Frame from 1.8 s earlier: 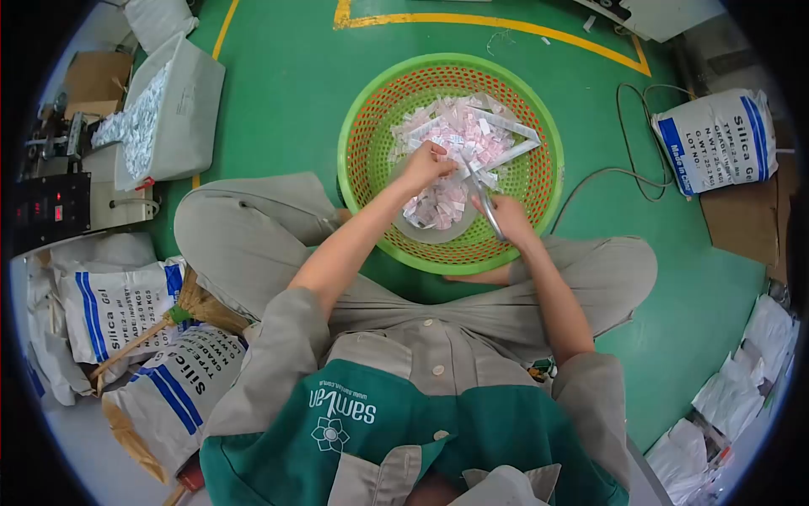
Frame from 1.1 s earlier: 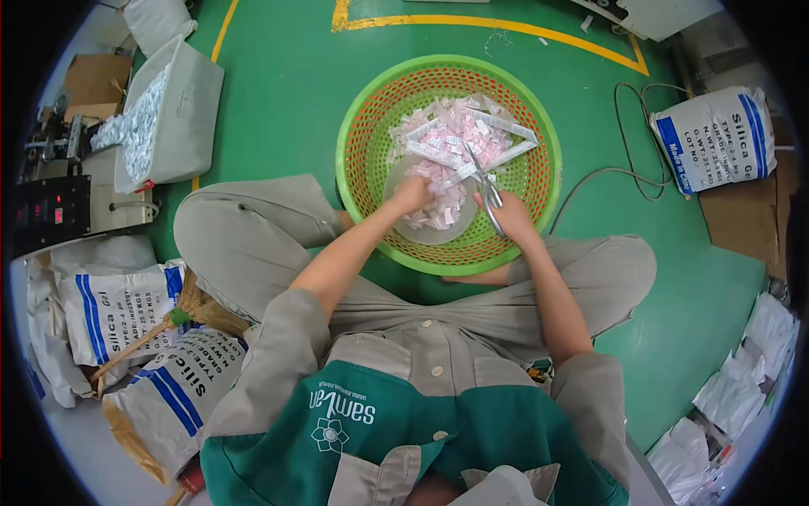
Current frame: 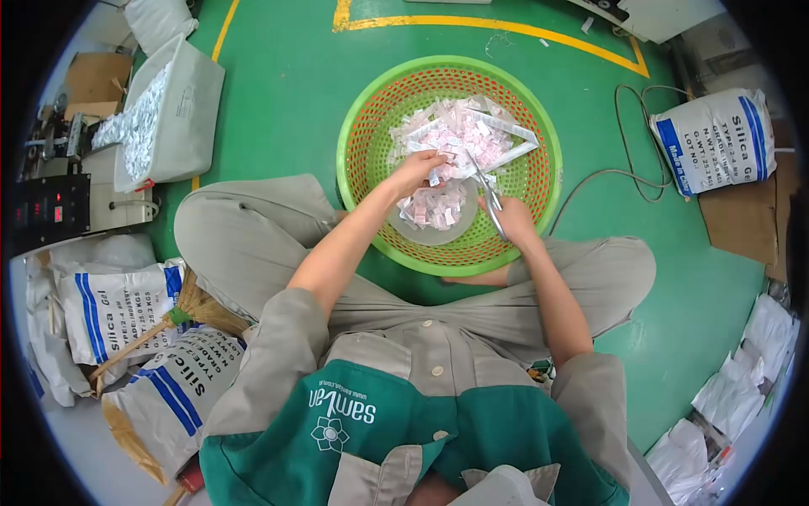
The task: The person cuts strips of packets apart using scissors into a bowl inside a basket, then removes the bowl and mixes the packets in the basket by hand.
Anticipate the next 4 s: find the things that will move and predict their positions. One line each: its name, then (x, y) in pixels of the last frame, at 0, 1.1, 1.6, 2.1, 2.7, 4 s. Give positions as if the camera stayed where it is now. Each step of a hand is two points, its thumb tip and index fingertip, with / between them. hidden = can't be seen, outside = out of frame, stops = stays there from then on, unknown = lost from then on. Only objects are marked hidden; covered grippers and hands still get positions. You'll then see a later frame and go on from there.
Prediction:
short strip of white packets: (436, 172) (457, 175) (449, 167) (460, 167) (460, 163) hidden
left hand: (447, 158)/(452, 162) (460, 156)/(471, 160) (453, 155)/(453, 148) (452, 159)/(454, 157) (452, 163)/(454, 162) (429, 207)/(422, 180)
right hand: (478, 201)/(498, 219) (474, 196)/(493, 211) (470, 203)/(490, 203) (478, 196)/(490, 209) stops

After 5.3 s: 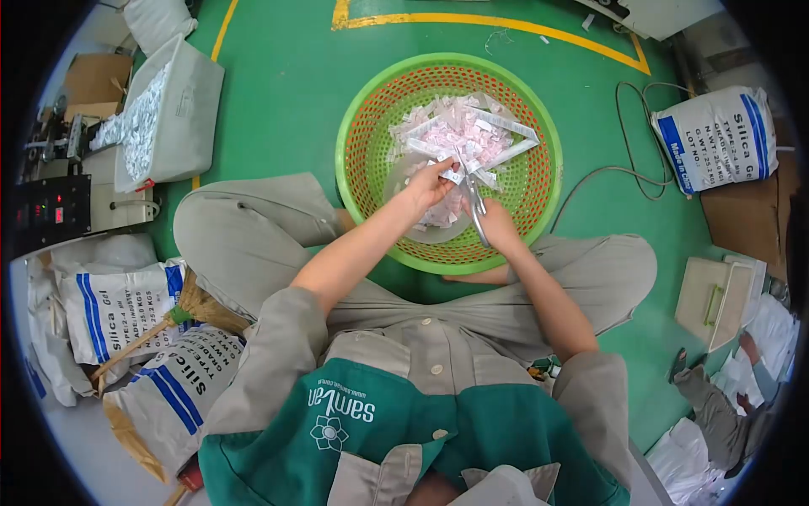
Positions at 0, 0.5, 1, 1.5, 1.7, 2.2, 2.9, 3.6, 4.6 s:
metal scissors: (473, 192) (483, 189) (483, 188) (481, 198) (488, 187) (495, 187) (489, 189) (481, 192) (488, 180)
strip of white packets: (450, 173) (443, 166) (440, 162) (444, 177) (448, 169) (441, 173) (443, 166) (450, 149) (453, 129)
left hand: (449, 157)/(452, 158) (446, 156)/(444, 151) (449, 163)/(452, 158) (456, 176)/(445, 151) (453, 169)/(452, 169) (449, 169)/(456, 171) (447, 165)/(455, 162) (443, 154)/(446, 149) (448, 130)/(448, 126)
right hand: (463, 204)/(482, 217) (474, 195)/(486, 209) (474, 200)/(493, 213) (475, 209)/(492, 215) (480, 197)/(494, 209) (484, 190)/(498, 213) (479, 194)/(491, 213) (472, 198)/(485, 215) (478, 184)/(487, 204)

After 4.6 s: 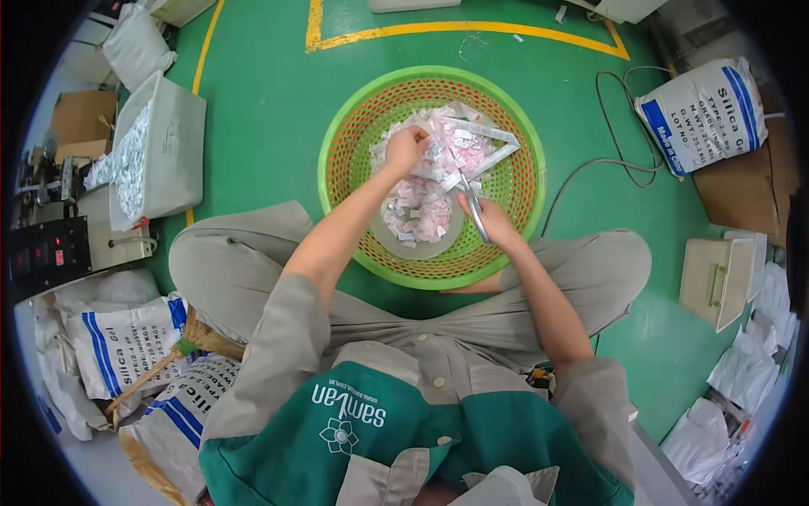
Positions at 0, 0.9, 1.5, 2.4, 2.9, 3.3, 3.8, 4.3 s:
short strip of pink-white packets: hidden hidden (419, 191) (420, 161) (423, 160) (430, 160) hidden hidden
left hand: (426, 145)/(426, 141) (413, 233)/(421, 219) (428, 199)/(432, 192) (417, 163)/(412, 153) (430, 167)/(426, 155) (422, 159)/(425, 155) (445, 156)/(449, 149) (448, 148)/(444, 140)
right hand: (459, 199)/(471, 216) (460, 199)/(473, 214) (460, 205)/(475, 220) (452, 216)/(467, 227) (452, 214)/(470, 229) (451, 212)/(469, 210) (468, 191)/(482, 210) (468, 191)/(479, 210)

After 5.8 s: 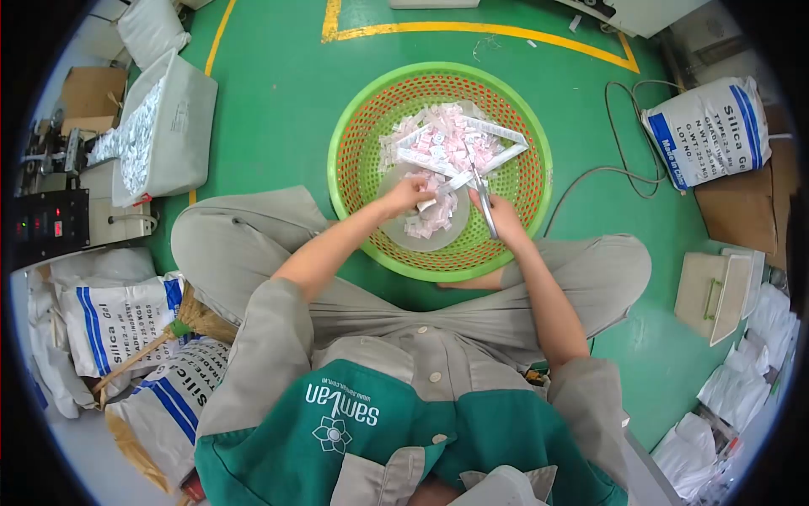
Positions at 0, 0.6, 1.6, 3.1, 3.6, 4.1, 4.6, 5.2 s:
short strip of pink-white packets: (427, 199) (429, 170) (438, 159) hidden hidden hidden hidden hidden
short strip of pink-white packets: hidden hidden hidden hidden (422, 208) (440, 161) (435, 154) (437, 154)
left hand: (435, 196)/(433, 195) (436, 163)/(438, 166) (438, 156)/(436, 155) (430, 151)/(427, 127) (418, 215)/(425, 208) (434, 161)/(436, 158) (434, 147)/(440, 143) (433, 144)/(431, 142)

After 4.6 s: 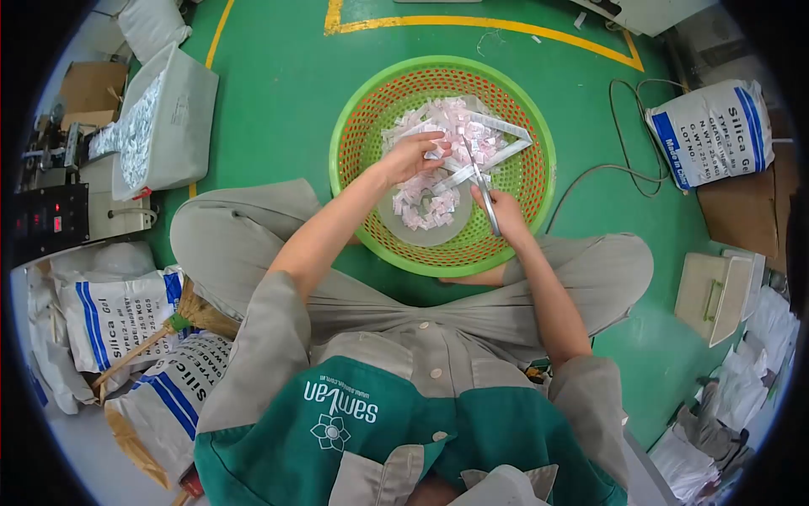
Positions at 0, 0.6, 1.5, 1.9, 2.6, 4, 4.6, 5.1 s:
short strip of pink-white packets: hidden hidden (424, 197) (430, 168) (440, 156) (444, 156) (440, 147) (442, 155)
left hand: (438, 141)/(444, 137) (436, 138)/(435, 136) (417, 211)/(420, 193) (435, 165)/(435, 163) (441, 149)/(441, 151) (449, 159)/(446, 155) (444, 149)/(446, 144) (440, 150)/(443, 155)

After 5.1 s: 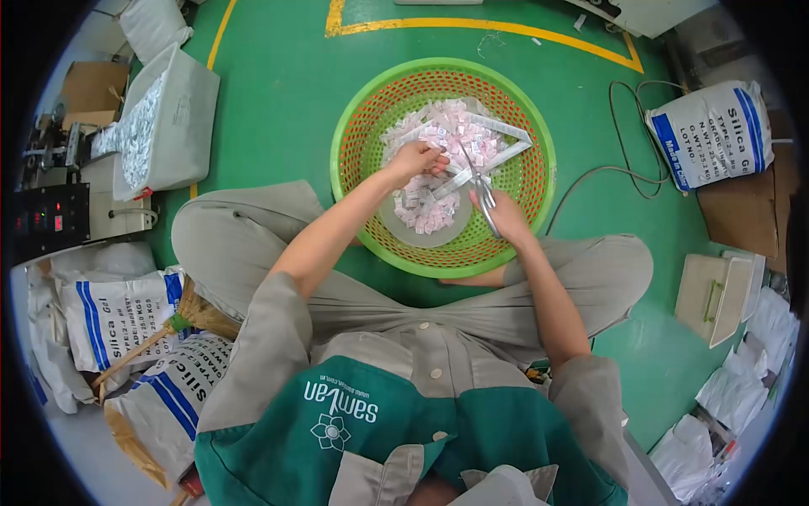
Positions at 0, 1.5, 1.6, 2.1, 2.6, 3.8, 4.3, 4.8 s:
short strip of pink-white packets: hidden (434, 169) (436, 163) (438, 156) (439, 157) (442, 147) (442, 150) (447, 154)
left hand: (441, 151)/(444, 157) (438, 169)/(440, 169) (442, 163)/(443, 164) (440, 156)/(440, 151) (440, 144)/(445, 146) (442, 150)/(445, 143) (437, 150)/(444, 138) (444, 140)/(450, 145)

